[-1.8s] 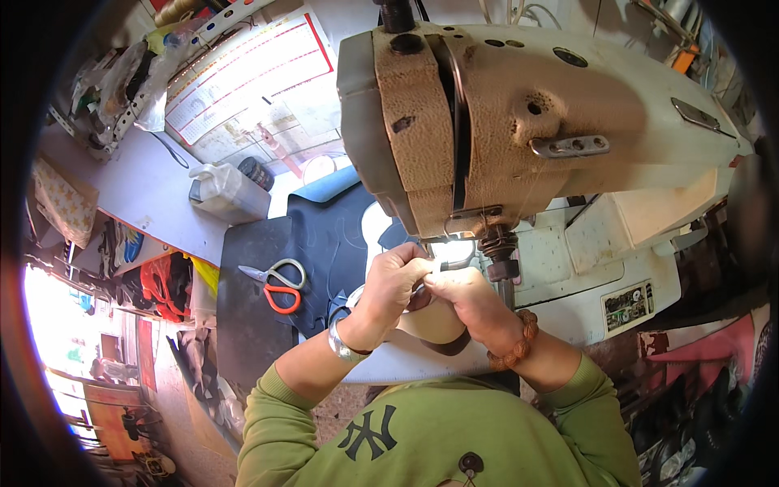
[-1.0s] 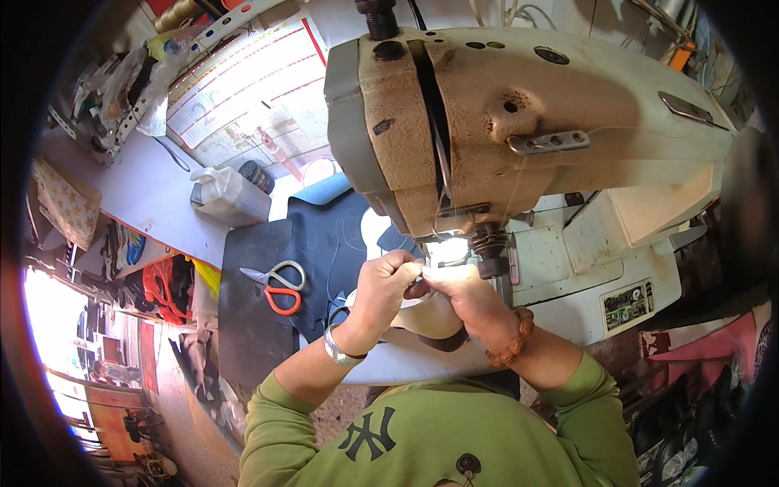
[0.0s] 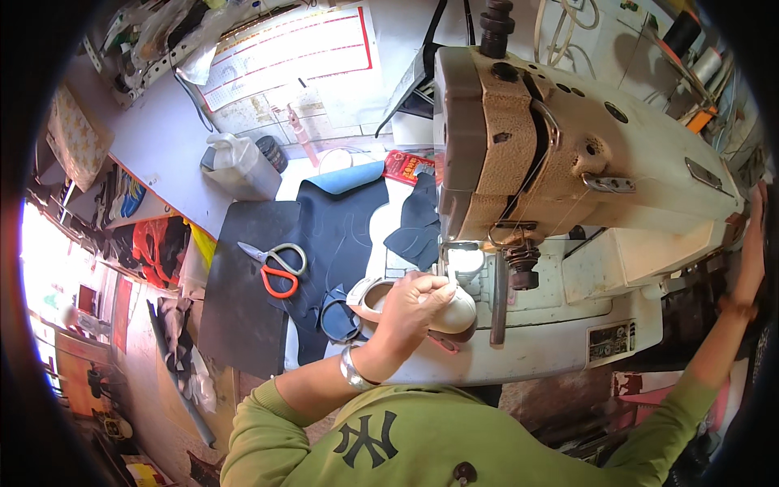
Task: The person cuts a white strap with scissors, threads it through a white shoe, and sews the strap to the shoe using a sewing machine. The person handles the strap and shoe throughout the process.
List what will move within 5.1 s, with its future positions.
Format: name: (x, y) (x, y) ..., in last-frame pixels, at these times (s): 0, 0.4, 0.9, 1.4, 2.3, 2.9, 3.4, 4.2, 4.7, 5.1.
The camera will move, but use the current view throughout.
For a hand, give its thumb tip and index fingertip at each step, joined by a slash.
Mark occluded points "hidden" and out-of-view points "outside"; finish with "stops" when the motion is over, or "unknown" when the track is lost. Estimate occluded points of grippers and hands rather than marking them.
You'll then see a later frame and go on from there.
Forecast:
white shoe with strap: (408, 307) (406, 309) (407, 312) (391, 346) (407, 318) stops
small pink thread snips: (513, 289) (513, 289) (513, 289) (513, 289) (515, 289) (525, 323) (473, 330) (487, 329) (492, 337) (491, 317)
left hand: (449, 282)/(450, 285) (457, 276)/(454, 288) (452, 290)/(448, 304) (405, 357)/(391, 363) (452, 341)/(439, 295) (455, 337)/(462, 320) (442, 320)/(459, 308) (459, 331)/(453, 308) (460, 341)/(466, 326) (460, 337)/(458, 308)
right hand: (756, 202)/(760, 192) (743, 240)/(742, 229) (746, 223)/(743, 214) (762, 237)/(769, 226) (519, 280)/(522, 267) (531, 317)/(520, 305) (472, 337)/(482, 322) (480, 342)/(480, 330) (472, 348)/(477, 349) (470, 327)/(474, 306)

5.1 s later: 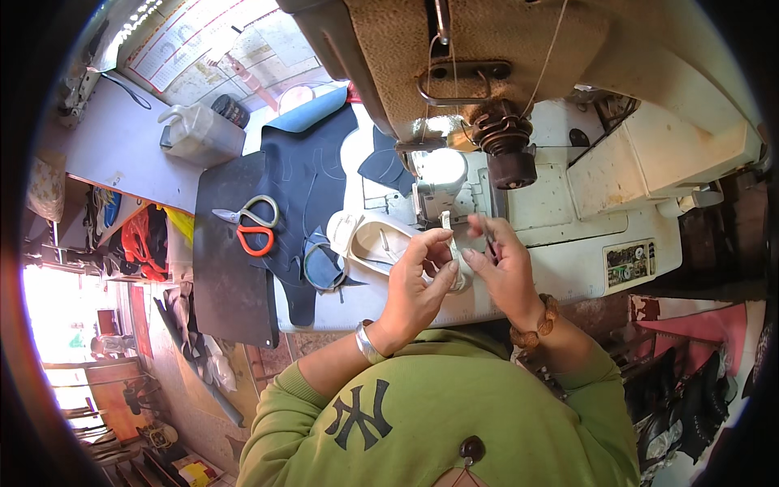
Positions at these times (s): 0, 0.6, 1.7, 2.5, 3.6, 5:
small pink thread snips: (489, 241) (471, 298) (482, 224) (498, 264) (478, 262) (501, 282)
left hand: (455, 269)/(447, 233) (449, 255)/(448, 244) (448, 278)/(449, 262) (460, 280)/(458, 253) (461, 293)/(444, 233) (470, 299)/(480, 283)
right hand: (466, 255)/(467, 229) (464, 288)/(469, 268) (460, 241)/(454, 230) (485, 282)/(487, 256) (474, 270)/(498, 261) (501, 286)/(507, 278)

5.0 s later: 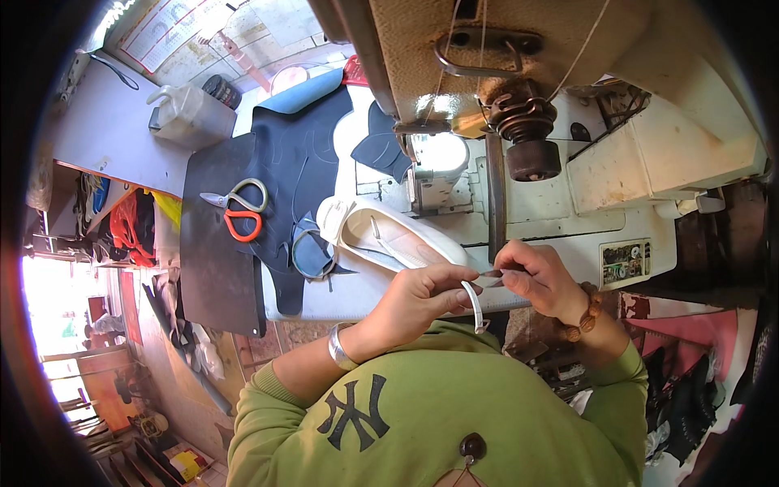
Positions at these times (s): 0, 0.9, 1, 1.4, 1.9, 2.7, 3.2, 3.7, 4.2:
white shoe with strap: (392, 243) (382, 241) (345, 245) (178, 466) (219, 437) (185, 473) (184, 480) (137, 459) (106, 418)
small pink thread snips: (499, 276) (539, 202) hidden hidden hidden hidden hidden hidden hidden
left hand: (465, 292)/(475, 276) (467, 280)/(467, 240) (423, 260)/(407, 212) (178, 474)/(144, 440) (222, 436)/(206, 424) (188, 480)/(187, 476) (180, 480)/(181, 478) (134, 457)/(135, 456) (106, 415)/(106, 414)
right hand: (499, 281)/(504, 272) (536, 217)/(541, 196) (526, 229)/(532, 201) (311, 326)/(287, 323) (220, 334)/(198, 330) (219, 305)/(205, 312) (224, 303)/(217, 299) (132, 447)/(132, 446) (99, 404)/(101, 406)

